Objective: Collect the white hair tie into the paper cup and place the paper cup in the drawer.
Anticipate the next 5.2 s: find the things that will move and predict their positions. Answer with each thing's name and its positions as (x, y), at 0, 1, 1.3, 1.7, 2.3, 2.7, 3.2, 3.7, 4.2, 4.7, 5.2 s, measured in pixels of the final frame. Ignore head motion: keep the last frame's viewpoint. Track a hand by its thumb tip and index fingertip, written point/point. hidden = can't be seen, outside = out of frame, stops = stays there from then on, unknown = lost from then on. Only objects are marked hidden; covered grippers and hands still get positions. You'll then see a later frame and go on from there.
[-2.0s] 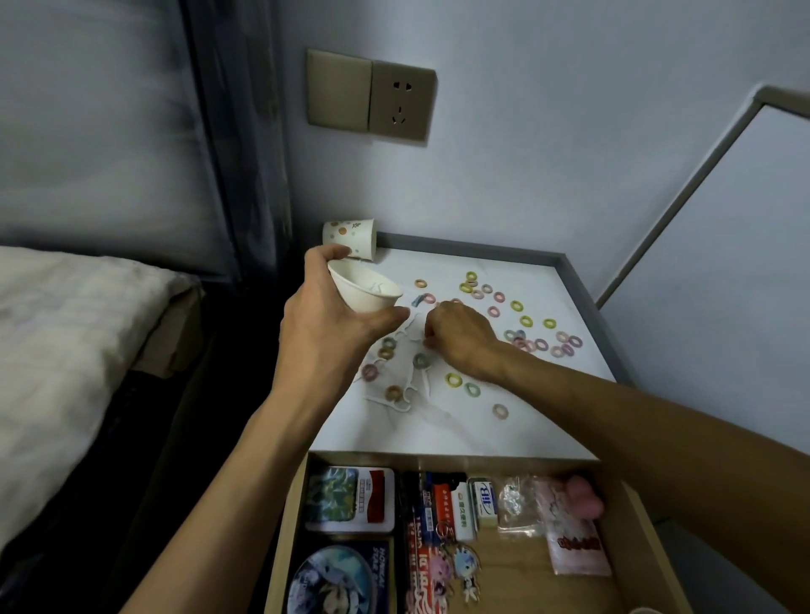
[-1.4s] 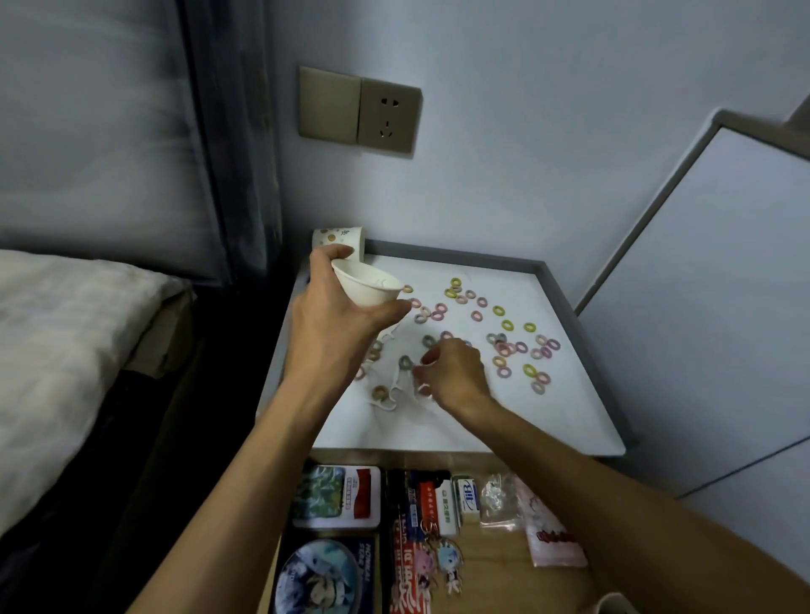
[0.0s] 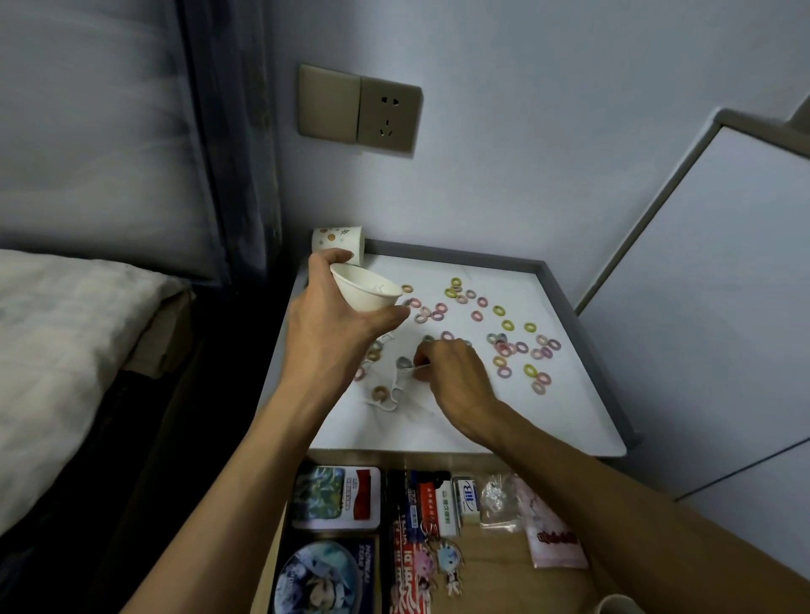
white paper cup: (366, 290) (361, 292) (390, 307) (404, 329) (357, 304) (337, 290) (309, 276) (306, 277) (297, 275) stops
bunch of white floss picks: (415, 368) (452, 340) (488, 340) (409, 321) (375, 270) hidden hidden hidden hidden hidden hidden
left hand: (408, 304)/(349, 248) (403, 309)/(345, 251) (431, 331)/(380, 267) (439, 362)/(398, 281) (396, 333)/(346, 261) (377, 311)/(322, 250) (349, 294)/(296, 241) (347, 295)/(293, 244) (338, 290)/(283, 238) stops
right hand: (423, 366)/(418, 363) (464, 345)/(467, 354) (488, 334)/(487, 335) (410, 319)/(393, 322) (382, 252)/(373, 247) (394, 259)/(384, 248) (384, 297)/(392, 283) (389, 304)/(399, 299) (392, 305)/(403, 306) (391, 320)/(394, 308) (420, 304)/(410, 301)

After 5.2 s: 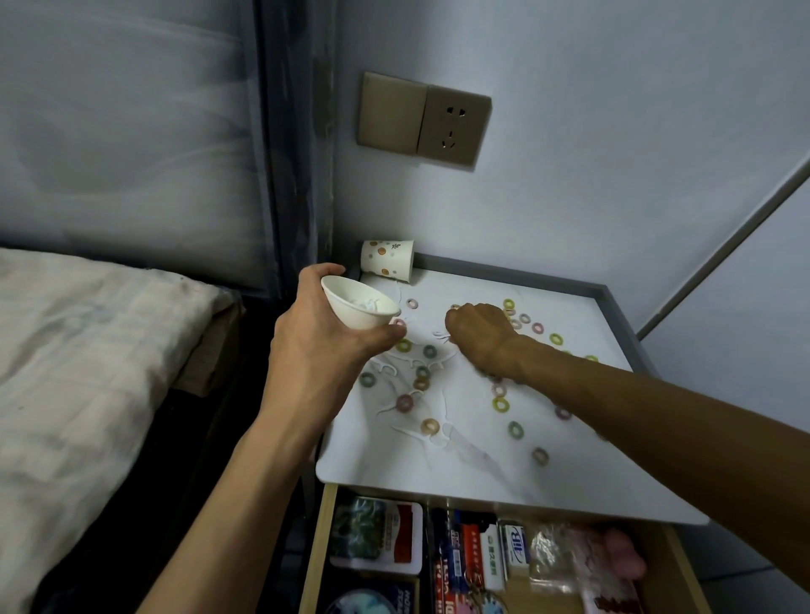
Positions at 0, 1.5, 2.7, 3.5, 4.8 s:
white paper cup: (359, 304) (398, 317) (386, 307) (395, 303) (376, 304)
bunch of white floss picks: (442, 335) (484, 275) hidden hidden hidden
bunch of white floss picks: hidden hidden (465, 335) (457, 394) (409, 422)
left hand: (405, 324)/(344, 263) (441, 344)/(387, 277) (432, 331)/(377, 264) (446, 319)/(379, 260) (425, 316)/(357, 259)
right hand: (472, 328)/(462, 324) (485, 276)/(487, 301) (462, 353)/(453, 339) (454, 408)/(466, 402) (417, 426)/(402, 406)

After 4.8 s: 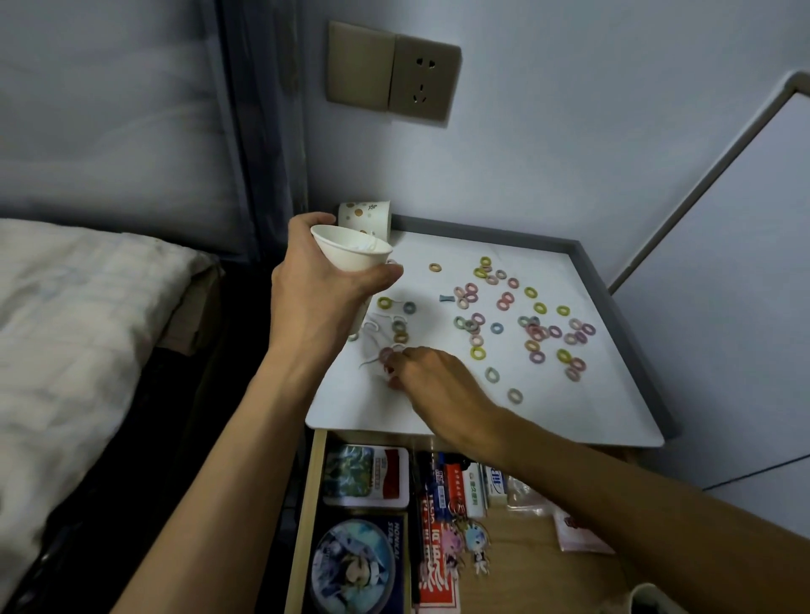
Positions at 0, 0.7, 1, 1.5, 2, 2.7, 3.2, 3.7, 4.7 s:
white paper cup: (352, 253) (359, 255) (384, 270) (356, 260) (310, 252) (308, 251) (302, 246) (293, 243) (280, 242)
bunch of white floss picks: (391, 371) (449, 324) (425, 240) hidden hidden hidden hidden hidden hidden
bunch of white floss picks: hidden hidden hidden (379, 354) (368, 365) (364, 366) (366, 320) hidden hidden
left hand: (399, 261)/(331, 210) (408, 267)/(341, 216) (429, 289)/(369, 228) (397, 278)/(338, 220) (362, 265)/(294, 213) (360, 263)/(291, 212) (355, 256)/(286, 206) (346, 251)/(277, 206) (333, 248)/(263, 204)
right hand: (399, 374)/(384, 356) (451, 328)/(454, 323) (433, 240)/(421, 241) (385, 224)/(365, 209) (378, 363)/(373, 357) (378, 360)/(376, 358) (368, 308)/(375, 304) (385, 303)/(379, 306) (356, 312)/(362, 303)

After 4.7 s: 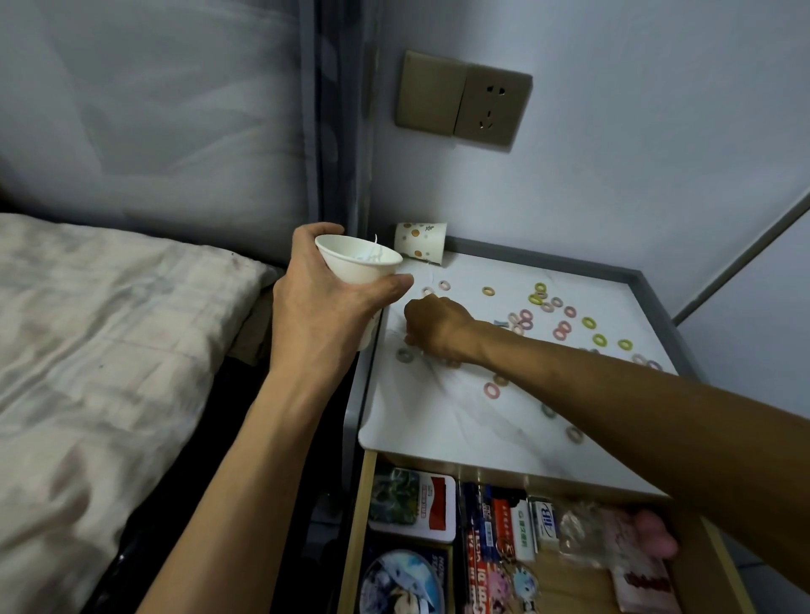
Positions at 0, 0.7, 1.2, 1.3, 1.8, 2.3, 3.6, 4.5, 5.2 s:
white paper cup: (358, 263) (352, 260) (362, 262) (377, 269) (397, 262) (347, 247) (373, 253) (366, 251) (377, 253)
bunch of white floss picks: hidden hidden (407, 240) (412, 213) hidden hidden hidden hidden hidden
white floss pick: hidden hidden hidden hidden hidden hidden (446, 296) (420, 312) (436, 315)
left hand: (410, 272)/(344, 225) (404, 269)/(337, 222) (415, 274)/(350, 227) (427, 281)/(366, 233) (447, 283)/(385, 223) (404, 262)/(333, 211) (422, 266)/(358, 218) (417, 262)/(352, 215) (429, 264)/(363, 218)
right hand: (411, 332)/(415, 323) (418, 329)/(419, 329) (420, 242)/(418, 242) (424, 218)/(421, 219) (438, 193)/(431, 197) (431, 272)/(452, 273) (458, 297)/(463, 288) (438, 309)/(434, 308) (446, 310)/(440, 306)

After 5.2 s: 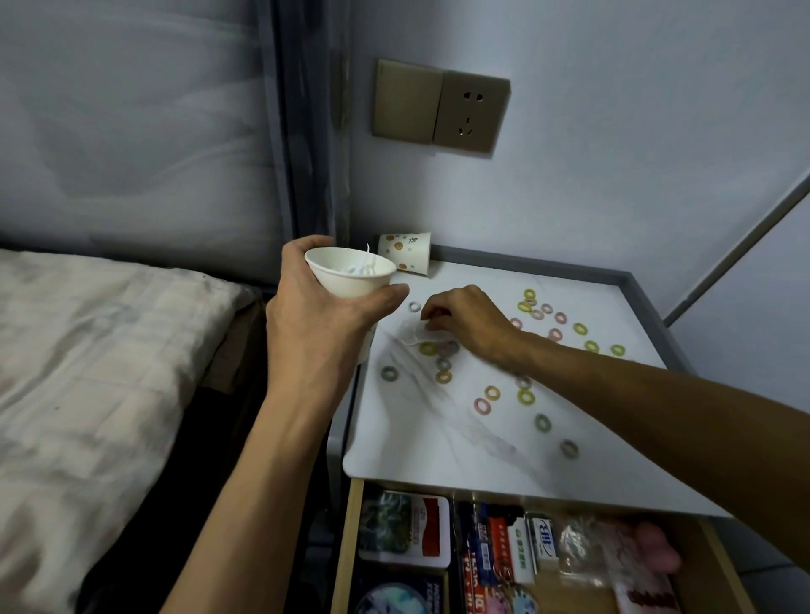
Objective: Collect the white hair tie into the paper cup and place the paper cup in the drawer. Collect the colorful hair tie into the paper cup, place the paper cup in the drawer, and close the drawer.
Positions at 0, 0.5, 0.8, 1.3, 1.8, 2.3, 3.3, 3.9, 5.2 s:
white paper cup: (349, 275) (352, 274) (357, 274) (370, 284) (493, 352) (585, 417) (671, 546) outside outside
white floss pick: (421, 329) (416, 339) (419, 342) (429, 280) (513, 327) (594, 405) hidden hidden hidden
left hand: (404, 284)/(334, 238) (407, 281)/(338, 237) (411, 283)/(342, 236) (422, 299)/(356, 247) (540, 387)/(491, 307) (640, 472)/(583, 369) outside/(689, 525) outside (620, 555)/(608, 538)
right hand: (432, 323)/(426, 319) (426, 340)/(428, 341) (431, 338)/(432, 335) (449, 279)/(438, 276) (503, 348)/(475, 335) (614, 399)/(597, 390) (694, 532)/(687, 557) outside (632, 549)/(614, 528)

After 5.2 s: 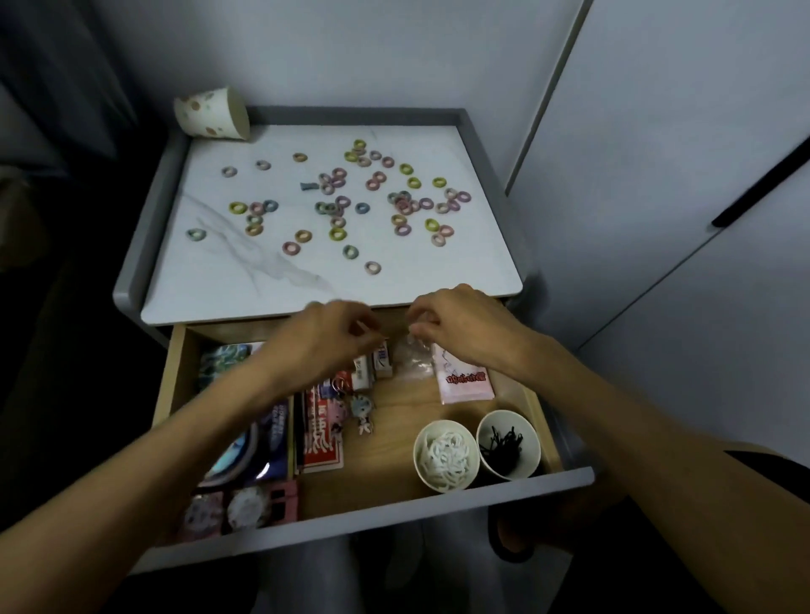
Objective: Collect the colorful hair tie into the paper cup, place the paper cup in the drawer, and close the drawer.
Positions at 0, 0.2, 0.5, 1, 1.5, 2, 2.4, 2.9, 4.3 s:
paper cup with orange dots: (213, 114) (213, 114) (213, 114) (202, 114) (300, 234) (333, 241) (331, 240) (345, 243) (345, 243)
left hand: (380, 327)/(382, 321) (299, 239)/(303, 238) (173, 186)/(177, 184) (163, 181)/(154, 165) (321, 250)/(269, 170) (352, 250)/(316, 184) (354, 250)/(313, 181) (362, 260)/(325, 185) (373, 264)/(332, 182)
right hand: (406, 326)/(402, 318) (352, 266)/(339, 258) (236, 146)/(214, 131) (207, 109)/(198, 101) (291, 220)/(283, 201) (434, 201)/(439, 192) (451, 209)/(449, 209) (344, 220)/(331, 201) (343, 245)/(324, 228)

